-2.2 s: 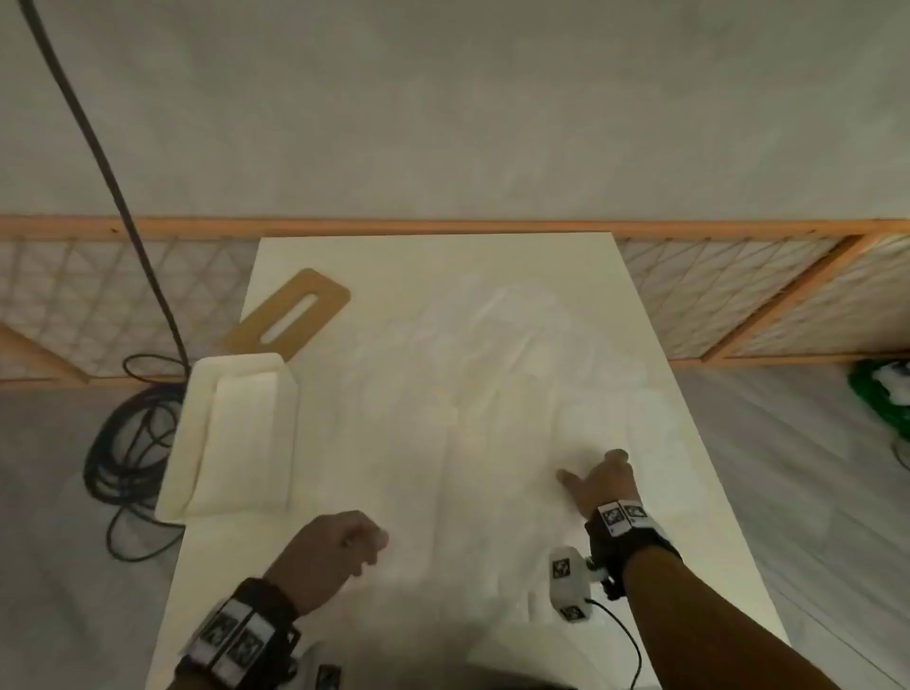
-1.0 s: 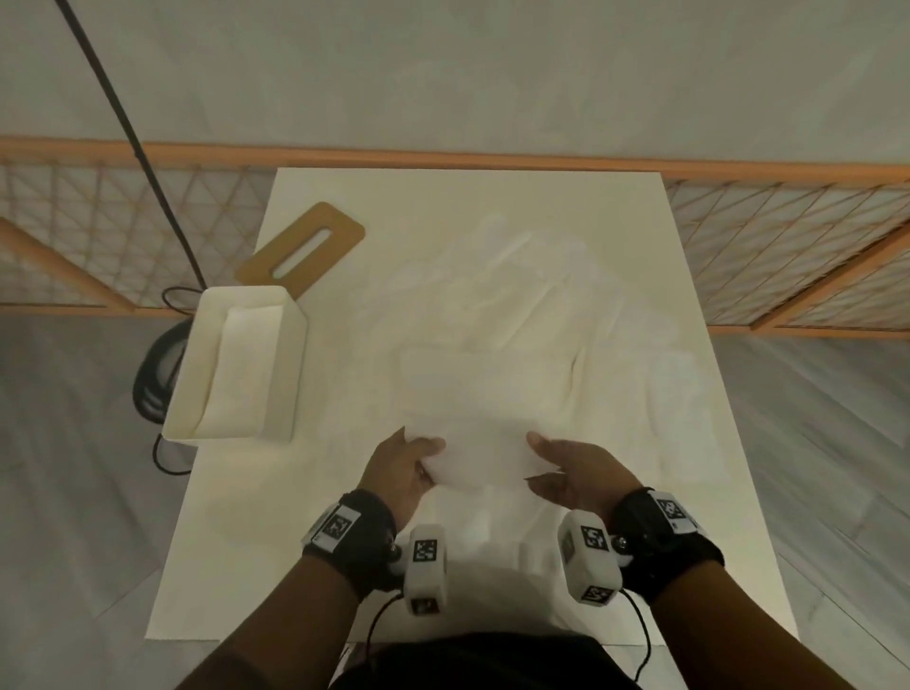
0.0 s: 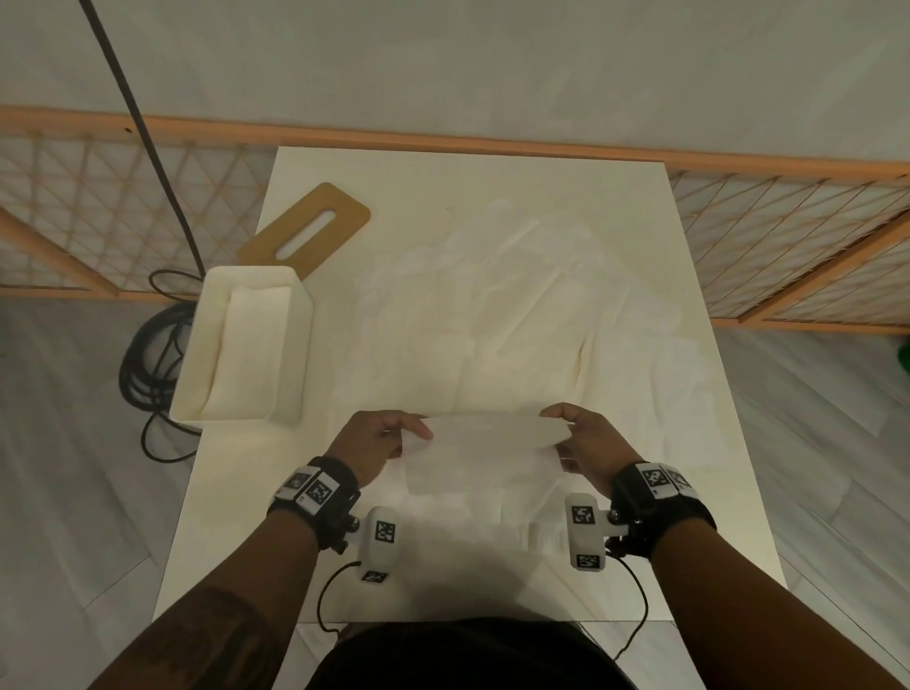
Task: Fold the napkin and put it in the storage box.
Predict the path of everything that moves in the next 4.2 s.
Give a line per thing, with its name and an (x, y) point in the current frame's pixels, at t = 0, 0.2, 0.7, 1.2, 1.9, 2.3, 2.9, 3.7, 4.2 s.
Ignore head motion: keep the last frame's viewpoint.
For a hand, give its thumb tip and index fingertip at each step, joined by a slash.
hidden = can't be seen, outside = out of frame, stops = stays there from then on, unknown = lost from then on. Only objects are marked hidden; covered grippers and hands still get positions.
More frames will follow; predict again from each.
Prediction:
white paper napkin: (481, 452) (487, 452) (480, 469) (475, 480) (475, 480) hidden hidden hidden hidden
white paper napkin: hidden hidden hidden (433, 372) (512, 363) (491, 403) (474, 437) (478, 440) (482, 436)
left hand: (403, 444)/(426, 442) (408, 434)/(418, 433) (419, 460)/(422, 434) (425, 464)/(434, 436) (470, 350)/(474, 353) (427, 404)/(436, 391) (419, 426)/(410, 412) (432, 435)/(426, 427) (439, 412)/(432, 404)
right hand: (547, 438)/(536, 429) (556, 412)/(544, 418) (522, 405)/(534, 389) (456, 381)/(461, 351) (547, 362)/(534, 357) (539, 405)/(534, 388) (543, 411)/(516, 397) (498, 404)/(517, 389) (521, 337)/(513, 334)

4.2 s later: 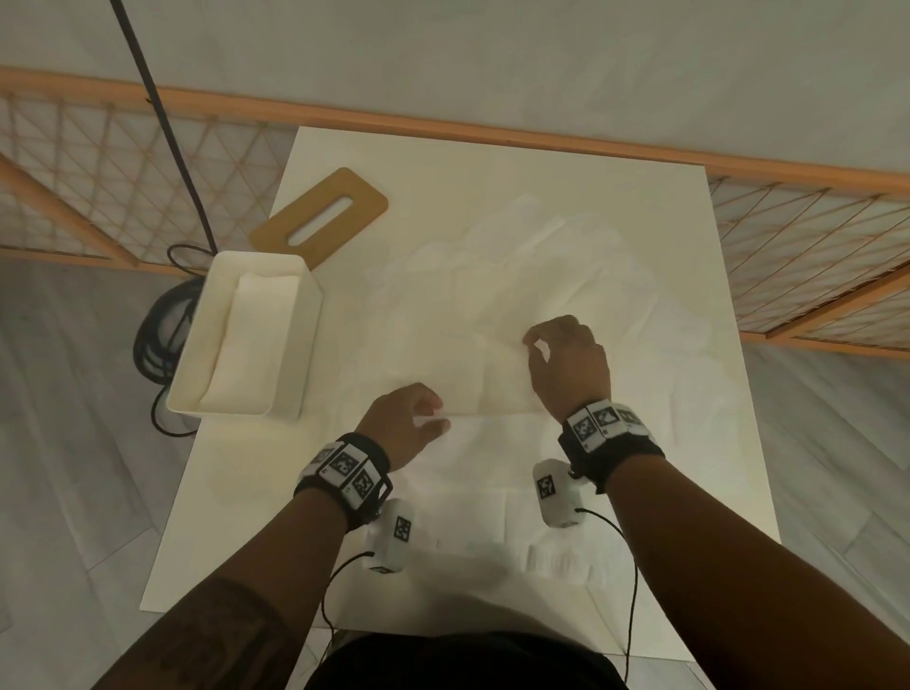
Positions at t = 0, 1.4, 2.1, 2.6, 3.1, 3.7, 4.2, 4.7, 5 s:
white paper napkin: (476, 356) (527, 387) (512, 412) (495, 444) (505, 459) stops
white paper napkin: hidden hidden hidden hidden (477, 343) (515, 331) (543, 357) (537, 357) (521, 365)
left hand: (444, 420)/(437, 410) (470, 370)/(474, 360) (433, 387)/(445, 397) (432, 449)/(427, 412) (467, 430)/(465, 400) (461, 433)/(468, 402) (473, 319)/(476, 333) (477, 344)/(503, 363) (481, 354)/(499, 369)
right hand: (536, 348)/(527, 343) (573, 407)/(600, 368) (587, 396)/(561, 399) (541, 431)/(539, 405) (495, 375)/(499, 339) (547, 309)/(556, 311) (579, 338)/(561, 333) (551, 334)/(521, 338) (548, 346)/(525, 332)

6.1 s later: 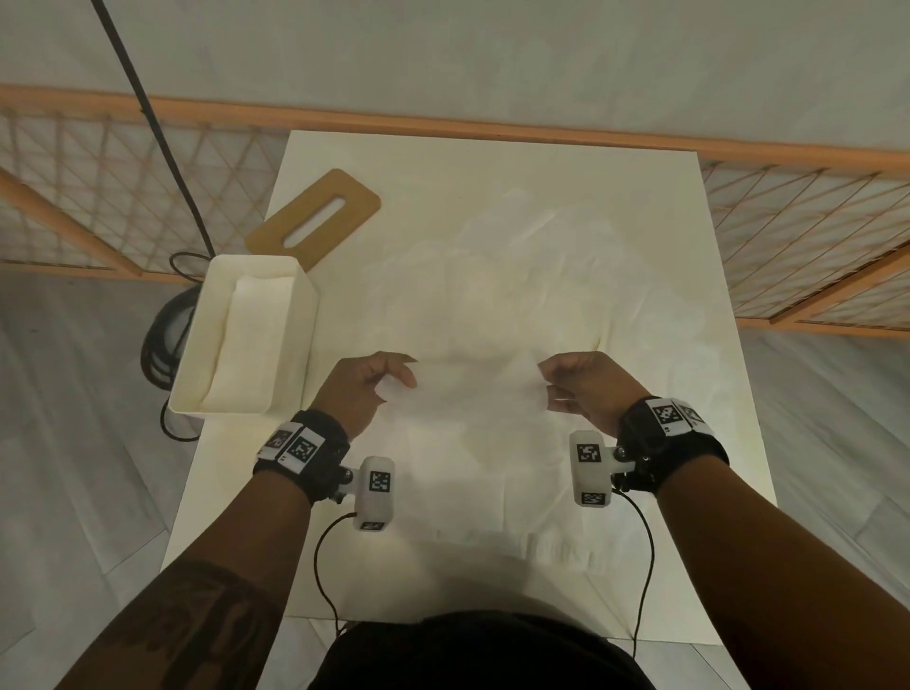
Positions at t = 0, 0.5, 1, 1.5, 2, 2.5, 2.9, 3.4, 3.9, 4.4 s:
white paper napkin: (469, 396) (487, 411) (489, 435) (489, 435) (489, 435) hidden hidden hidden hidden hidden
white paper napkin: hidden hidden (471, 342) (479, 312) (517, 334) (495, 360) (509, 363) (502, 369) (492, 388) (491, 439)
left hand: (396, 399)/(415, 386) (435, 404)/(435, 378) (459, 437)/(447, 397) (465, 401)/(442, 390) (477, 313)/(470, 310) (448, 311)/(433, 319) (436, 315)/(428, 328) (446, 350)/(436, 349) (405, 382)/(435, 379) (426, 423)/(416, 415)
right hand: (548, 380)/(530, 383) (535, 387)/(533, 372) (497, 359)/(521, 345) (532, 316)/(527, 315) (564, 334)/(555, 327) (539, 363)/(542, 361) (554, 377)/(550, 364) (550, 375)/(536, 360) (569, 389)/(543, 380) (539, 411)/(541, 385)

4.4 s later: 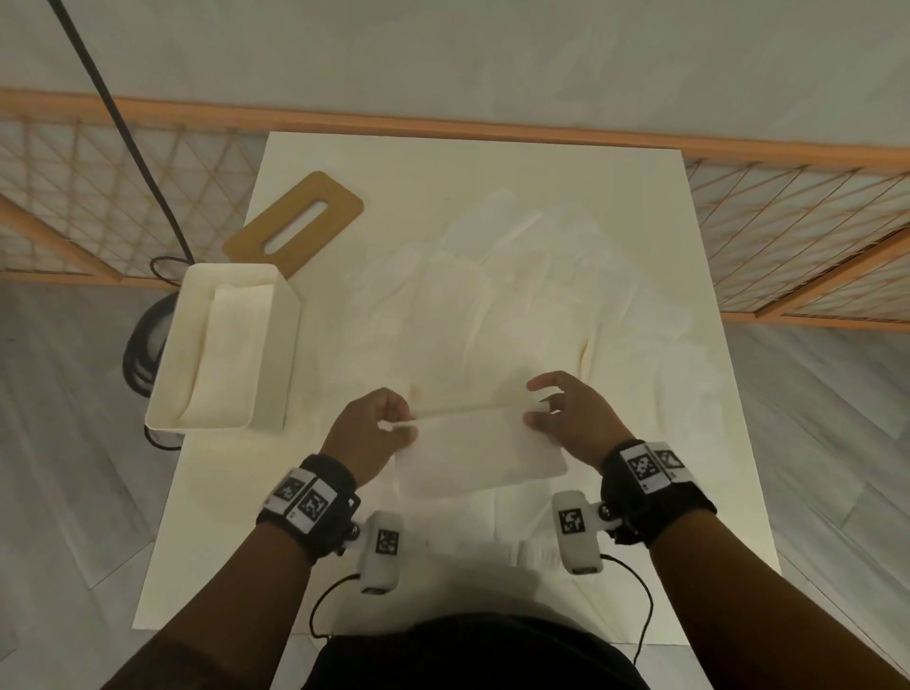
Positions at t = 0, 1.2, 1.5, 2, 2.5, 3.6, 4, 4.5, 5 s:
white paper napkin: hidden (498, 330) (508, 393) (477, 368) (472, 380) (475, 448) (470, 442) stops
white paper napkin: hidden hidden hidden hidden hidden hidden (453, 347) (459, 350) (509, 322)
left hand: (413, 432)/(402, 425) (426, 353)/(421, 350) (436, 285)/(453, 289) (435, 345)/(434, 336) (410, 350)/(419, 335) (422, 449)/(427, 442) (446, 442)/(437, 396) (449, 432)/(442, 401) (459, 377)/(402, 320)
right hand: (526, 417)/(528, 391) (517, 353)/(538, 361) (560, 357)/(517, 356) (565, 338)/(524, 355) (535, 365)/(520, 347) (523, 427)/(513, 417) (459, 379)/(484, 362) (476, 351)/(494, 361) (529, 309)/(510, 312)

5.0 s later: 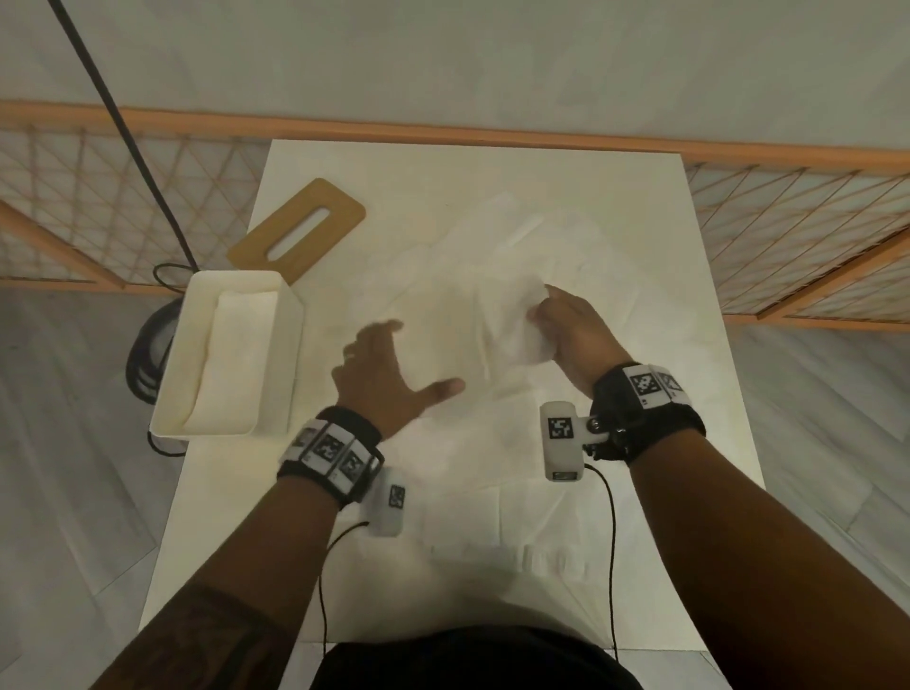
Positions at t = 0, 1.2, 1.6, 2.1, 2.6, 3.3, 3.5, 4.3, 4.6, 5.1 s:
white paper napkin: (512, 327) (491, 382) (489, 370) (488, 412) (493, 445) (476, 433) (476, 433) (476, 433) hidden hidden
white paper napkin: hidden hidden hidden hidden hidden (452, 328) (456, 327) (511, 329) (503, 373) (476, 384)
left hand: (463, 382)/(405, 326) (430, 390)/(423, 336) (413, 376)/(426, 344) (401, 367)/(432, 362) (427, 437)/(437, 426) (440, 442)/(468, 390) (438, 444)/(469, 393) (460, 324)/(465, 330) (439, 365)/(447, 350) (407, 401)/(420, 385)
right hand: (531, 314)/(512, 317) (541, 362)/(527, 350) (542, 365)/(530, 353) (564, 363)/(528, 367) (536, 421)/(528, 406) (483, 328)/(493, 307) (485, 315)/(495, 303) (543, 291)/(530, 289) (552, 325)/(537, 328) (541, 375)/(520, 370)

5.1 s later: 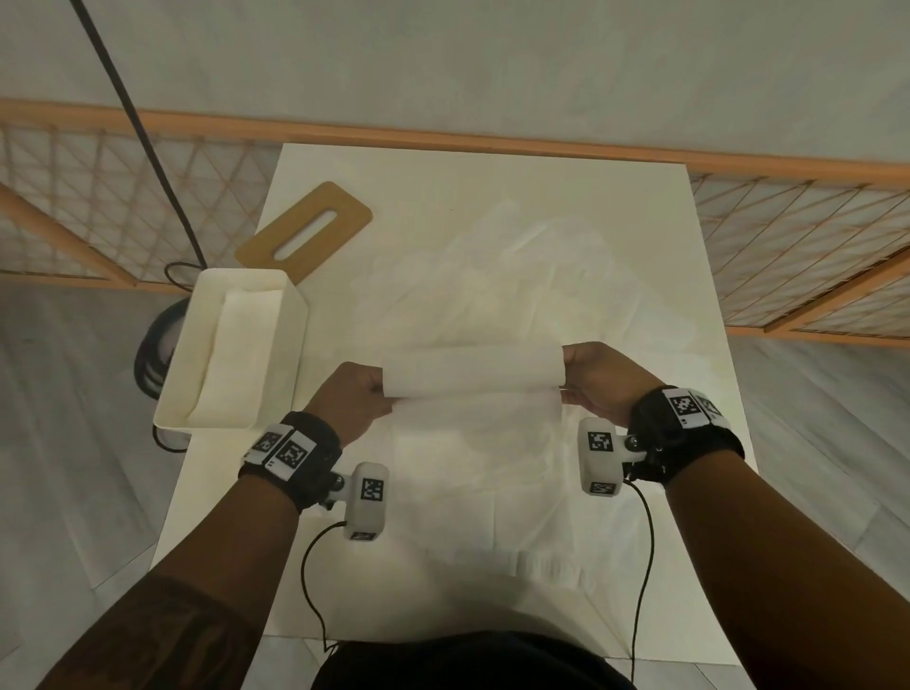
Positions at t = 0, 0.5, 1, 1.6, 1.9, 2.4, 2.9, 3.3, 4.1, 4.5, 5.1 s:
white paper napkin: (473, 384) (472, 429) (494, 431) (494, 431) (494, 431) (494, 431) (494, 431) (494, 431) hidden hidden hidden
white paper napkin: hidden hidden (478, 328) (474, 324) (481, 320) (513, 304) (501, 323) (479, 366) (475, 427) stops
left hand: (406, 401)/(419, 385) (410, 428)/(426, 421) (445, 444)/(448, 421) (459, 444)/(467, 398) (457, 444)/(470, 396) (496, 387)/(462, 365) (454, 358)/(457, 335) (414, 371)/(427, 358) (419, 426)/(427, 421) (451, 450)/(465, 415) (437, 371)/(430, 361)
right hand: (539, 379)/(519, 373) (530, 413)/(517, 401) (525, 327)/(532, 306) (533, 311)/(536, 301) (537, 302)/(541, 297) (559, 248)/(555, 248) (561, 293)/(545, 297) (540, 353)/(522, 343) (525, 413)/(520, 406) (502, 315)/(509, 293) (490, 294)/(501, 291)

